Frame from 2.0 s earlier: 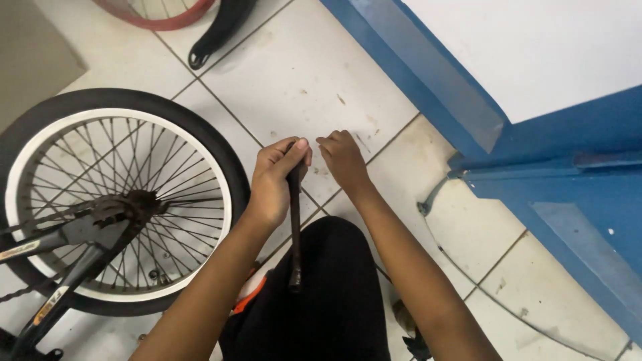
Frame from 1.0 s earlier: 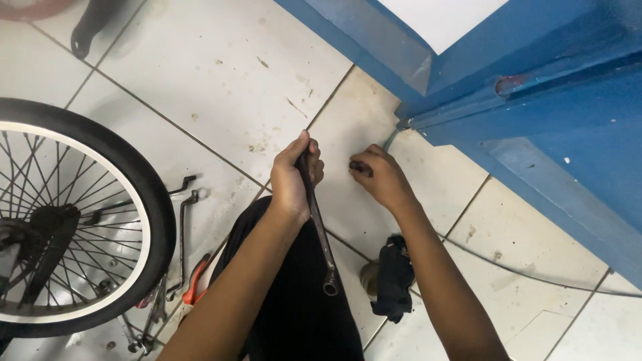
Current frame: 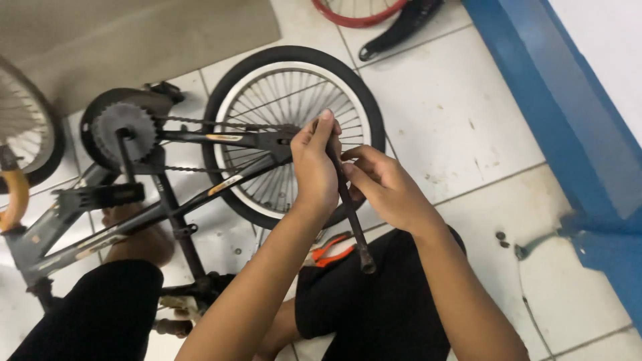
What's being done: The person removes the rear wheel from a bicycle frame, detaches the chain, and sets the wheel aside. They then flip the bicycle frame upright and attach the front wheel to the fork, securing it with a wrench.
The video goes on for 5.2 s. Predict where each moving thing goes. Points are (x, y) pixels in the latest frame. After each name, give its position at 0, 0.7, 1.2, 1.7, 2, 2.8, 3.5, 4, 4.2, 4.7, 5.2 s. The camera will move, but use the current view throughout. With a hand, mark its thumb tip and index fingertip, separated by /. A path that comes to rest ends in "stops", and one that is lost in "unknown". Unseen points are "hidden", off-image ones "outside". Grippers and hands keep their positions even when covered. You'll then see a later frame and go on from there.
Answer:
dark offset ring wrench: (350, 209) (234, 183) (216, 169) (200, 157) (196, 151) (290, 95) (202, 169) (205, 168) (207, 157) (220, 165) hidden
black-tyred rear wheel with silver rim: (295, 138) (295, 138) (295, 138) (295, 138) (295, 138) (295, 138) (295, 138) (295, 138) (289, 128) (294, 125) (289, 123)
black bicycle frame with orange fork and front wheel: (135, 191) (135, 191) (135, 191) (135, 191) (135, 191) (135, 191) (139, 179) (139, 181) (138, 180) (145, 175) (142, 173)
rusty bicycle chain: (216, 124) (200, 107) (205, 104) (204, 106) (202, 105) (201, 99) (201, 105) stops
left hand: (324, 113)/(336, 136) (254, 98)/(256, 127) (240, 126)/(237, 125) (261, 112)/(267, 101) (275, 106)/(274, 101) (277, 98)/(284, 103) (272, 155)/(266, 127) (259, 160)/(262, 135) (259, 163)/(269, 141) (270, 165)/(277, 154) (263, 166)/(250, 143)
right hand: (347, 168)/(338, 163) (304, 134)/(304, 124) (308, 132)/(309, 131) (310, 133)/(310, 135) (312, 133)/(311, 134) (309, 131)/(310, 134) (310, 135)/(311, 135) (352, 105)/(396, 94) (354, 111)/(357, 122) (355, 115)/(363, 125) (349, 114)/(357, 116)

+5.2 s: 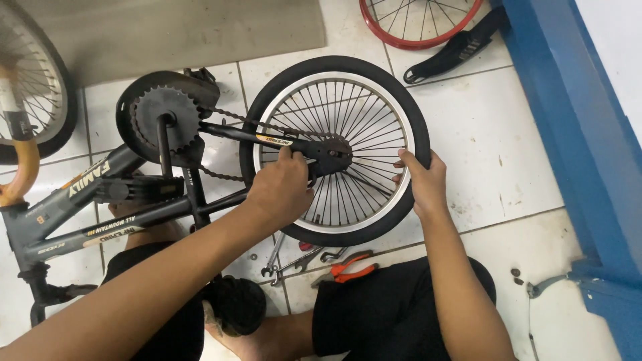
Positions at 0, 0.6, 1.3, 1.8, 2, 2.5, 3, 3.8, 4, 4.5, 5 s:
dark offset ring wrench: hidden hidden hidden hidden hidden hidden hidden (294, 173) (306, 148) (246, 161) hidden
left hand: (305, 193)/(293, 167) (308, 197)/(301, 177) (310, 196)/(305, 174) (319, 193)/(309, 173) (320, 192)/(310, 172) (316, 194)/(308, 173) (325, 193)/(314, 174) (310, 177)/(310, 172) (320, 158)/(317, 153) (343, 128)/(345, 131) (343, 135)/(342, 132)
right hand: (399, 151)/(405, 154) (400, 151)/(424, 134) (354, 171)/(354, 170) (355, 172)/(351, 171) (359, 170)/(355, 170) (358, 169)/(355, 170) (359, 171)/(356, 172) (363, 164)/(359, 166) (363, 164)/(359, 167) (366, 164)/(363, 163) (359, 161)/(359, 161)

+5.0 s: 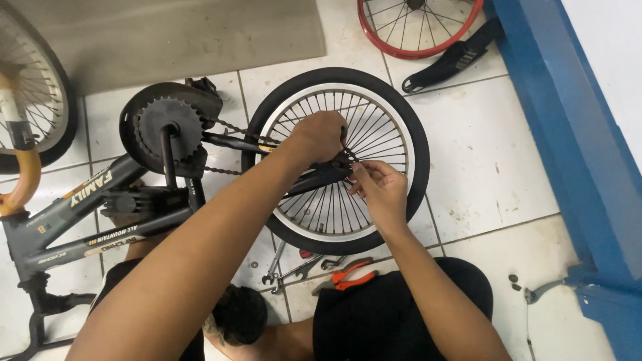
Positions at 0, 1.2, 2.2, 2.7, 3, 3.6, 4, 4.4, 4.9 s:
dark offset ring wrench: hidden (327, 142) (259, 190) hidden hidden hidden (233, 181) stops
black-tyred rear wheel with silver rim: (336, 161) (336, 161) (336, 161) (332, 157) (329, 158) (323, 157) (329, 159) (335, 161) (344, 163)
black bicycle frame with orange fork and front wheel: (159, 187) (159, 187) (162, 183) (163, 180) (155, 183) (146, 183) stops
rusty bicycle chain: (256, 135) (245, 132) (242, 128) (227, 128) stops
left hand: (339, 142)/(339, 140) (341, 150)/(342, 156) (327, 189)/(331, 167) (319, 186)/(310, 155) (318, 191)/(314, 142) (309, 187)/(302, 148) (315, 191)/(302, 147) (311, 190)/(304, 149) (310, 190)/(303, 149)
right hand: (355, 167)/(355, 167) (340, 184)/(338, 189) (356, 168)/(354, 172) (379, 158)/(393, 141) (342, 187)/(349, 148) (386, 149)/(407, 143) (394, 158)/(398, 152) (399, 159)/(404, 154) (405, 161)/(411, 157)

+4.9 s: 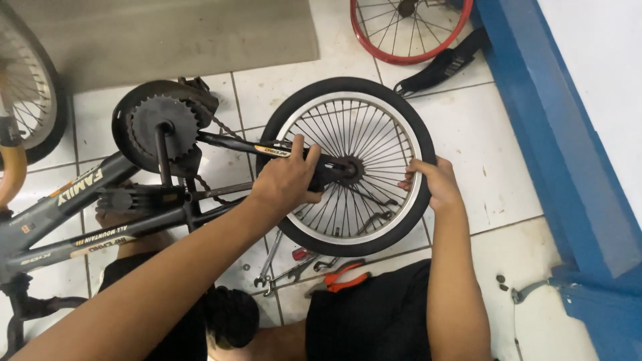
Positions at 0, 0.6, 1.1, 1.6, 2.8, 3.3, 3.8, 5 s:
dark offset ring wrench: (239, 188) (244, 189) (248, 196) (267, 206) (370, 225) (396, 216) (399, 219) (426, 201)
black-tyred rear wheel with silver rim: (347, 168) (382, 167) (416, 158) (429, 157) (450, 162) (473, 162) (479, 161) (514, 169)
black bicycle frame with orange fork and front wheel: (150, 188) (149, 188) (154, 196) (157, 201) (168, 193) stops
left hand: (315, 195)/(308, 155) (320, 196)/(309, 153) (327, 201)/(313, 160) (349, 206)/(337, 155) (403, 232)/(415, 207) (431, 230)/(443, 205) (432, 233)/(443, 205) (444, 210)/(437, 204)
right hand: (407, 167)/(413, 163) (447, 171)/(454, 167) (482, 175)/(489, 173) (492, 179)/(498, 178) (502, 189)/(507, 188) (529, 192)/(550, 193) (543, 189)/(559, 185) (426, 161)/(414, 159)

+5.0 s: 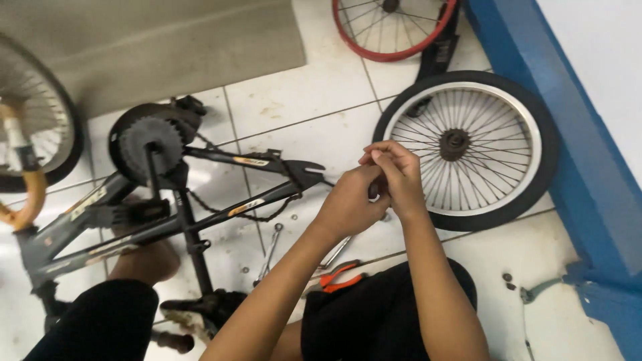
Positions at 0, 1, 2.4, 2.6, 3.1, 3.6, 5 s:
dark offset ring wrench: (374, 191) (212, 301) outside outside outside (196, 320) (239, 251)
rusty bicycle chain: (241, 215) (241, 215) (241, 215) (241, 215) (241, 215) (241, 215) (260, 207)
left hand: (390, 198)/(385, 193) (168, 256)/(200, 253) outside outside outside (98, 224)/(106, 208) (211, 218)/(206, 195)
right hand: (375, 154)/(366, 153) (224, 295)/(226, 293) outside/(176, 348) outside outside (140, 297)/(148, 300) (319, 178)/(311, 190)

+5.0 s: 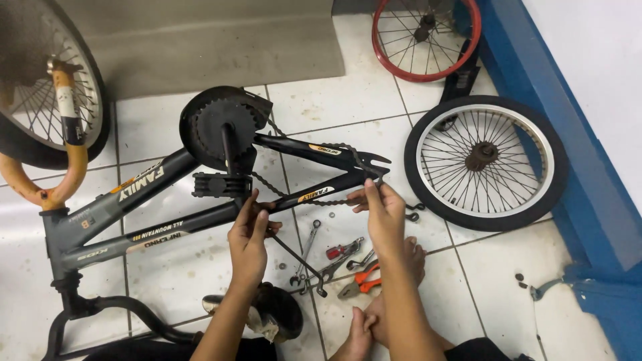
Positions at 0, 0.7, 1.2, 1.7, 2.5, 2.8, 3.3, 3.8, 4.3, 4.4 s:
dark offset ring wrench: (286, 248) (287, 248) (255, 268) (169, 288) (112, 289) (116, 286) (125, 291) (132, 291) (85, 335) (79, 350)
black bicycle frame with orange fork and front wheel: (196, 196) (196, 196) (196, 196) (196, 196) (205, 201) (208, 202) (215, 193) (217, 184) (121, 222) (121, 222)
rusty bicycle chain: (321, 203) (306, 184) (315, 194) stops
left hand: (262, 213)/(256, 191) (263, 210)/(259, 190) (240, 216)/(241, 199) (132, 230)/(142, 213) (72, 247)/(83, 234) (82, 242)/(96, 229) (94, 240)/(112, 227) (109, 239)/(128, 228) (56, 288)/(30, 241) (52, 305)/(20, 252)
right hand: (370, 181)/(359, 193) (387, 170)/(392, 172) (301, 210)/(303, 208) (219, 254)/(223, 249) (198, 151)/(207, 156) (209, 151)/(215, 152) (212, 143)/(213, 144) (215, 134)/(221, 137) (128, 296)/(125, 289) (110, 318)/(107, 306)

